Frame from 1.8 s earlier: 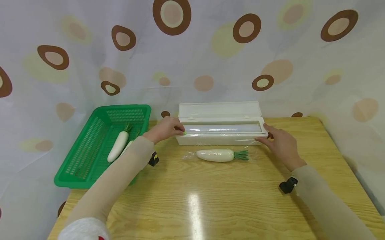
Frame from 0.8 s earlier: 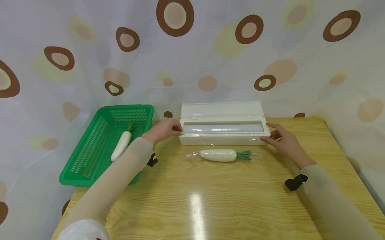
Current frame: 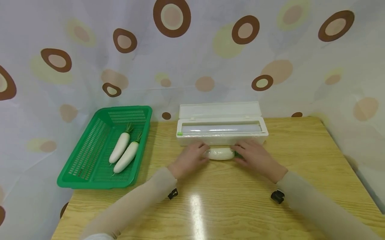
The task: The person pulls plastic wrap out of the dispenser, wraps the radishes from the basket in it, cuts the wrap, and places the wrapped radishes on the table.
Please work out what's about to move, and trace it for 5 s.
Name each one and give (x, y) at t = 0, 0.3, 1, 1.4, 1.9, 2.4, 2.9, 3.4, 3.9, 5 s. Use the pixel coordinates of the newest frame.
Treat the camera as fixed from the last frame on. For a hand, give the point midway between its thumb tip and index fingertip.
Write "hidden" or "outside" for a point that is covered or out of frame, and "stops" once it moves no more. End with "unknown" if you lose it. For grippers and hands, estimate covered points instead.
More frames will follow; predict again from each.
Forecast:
white radish in plastic wrap: (221, 154) (221, 152) (220, 158) (220, 166) (221, 178) (221, 176) (221, 174) (221, 170) (220, 167) (219, 160)
left hand: (213, 152) (213, 152) (211, 154) (212, 163) (213, 175) (212, 174) (212, 171) (211, 166) (208, 165) (207, 159)
right hand: (235, 153) (233, 151) (233, 158) (234, 164) (236, 174) (236, 174) (237, 173) (238, 169) (237, 164) (237, 162)

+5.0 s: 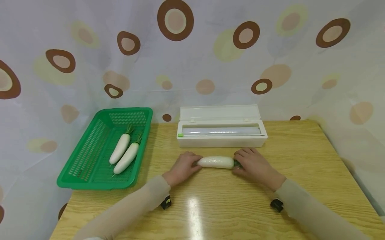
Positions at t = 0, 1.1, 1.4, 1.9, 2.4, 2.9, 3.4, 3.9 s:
white radish in plastic wrap: (219, 162) (222, 169) (221, 166) (220, 163) (222, 169) stops
left hand: (207, 161) (208, 166) (209, 164) (208, 163) (208, 165) (213, 169) stops

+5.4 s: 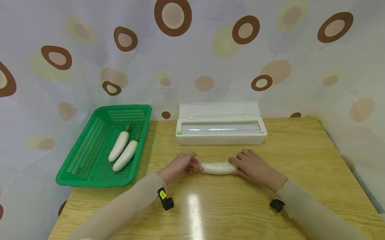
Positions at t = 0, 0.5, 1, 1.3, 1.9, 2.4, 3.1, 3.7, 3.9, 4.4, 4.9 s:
left hand: (203, 159) (209, 161) (204, 152) (204, 159) (209, 161) (212, 164) (211, 166) (212, 165) (213, 164) (213, 164) (206, 162)
right hand: (234, 165) (233, 165) (233, 165) (233, 165) (233, 165) (233, 165) (234, 165) (234, 167) (233, 167) (234, 166) (249, 164)

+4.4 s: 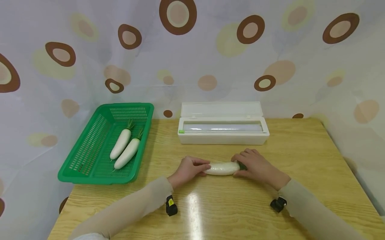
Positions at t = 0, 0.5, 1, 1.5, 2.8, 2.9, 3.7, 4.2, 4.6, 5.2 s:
white radish in plastic wrap: (223, 169) (220, 167) (219, 167) (220, 167) (220, 163) (220, 162) (223, 169) (227, 180) (232, 184) (234, 184)
left hand: (214, 163) (207, 161) (207, 161) (207, 161) (208, 158) (209, 157) (212, 168) (219, 180) (226, 183) (214, 175)
right hand: (235, 166) (250, 164) (252, 164) (250, 164) (246, 157) (246, 156) (248, 163) (248, 165) (241, 164) (236, 175)

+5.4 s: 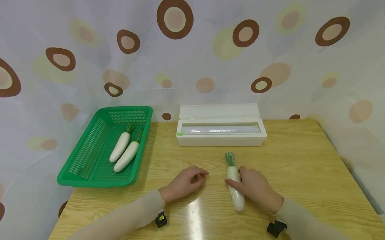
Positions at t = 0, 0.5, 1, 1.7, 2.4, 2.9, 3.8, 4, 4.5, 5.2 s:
white radish in plastic wrap: (235, 185) (256, 167) (302, 140) (315, 140) stops
left hand: (210, 175) (204, 172) (201, 170) (199, 170) (200, 170) (199, 163) (191, 133) (191, 134) (192, 133) (194, 130)
right hand: (235, 176) (255, 159) (302, 135) (315, 135) (315, 136) (311, 128) (258, 133) (255, 134) stops

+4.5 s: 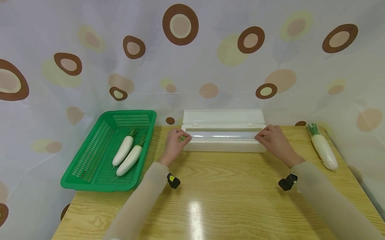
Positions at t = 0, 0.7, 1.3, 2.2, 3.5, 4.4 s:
clear plastic wrap sheet: (224, 138) (224, 138) (224, 135) (224, 132) (226, 119) (227, 113)
left hand: (195, 137) (197, 135) (196, 131) (195, 127) (189, 112) (186, 103)
right hand: (258, 139) (258, 137) (258, 134) (262, 130) (271, 112) (277, 101)

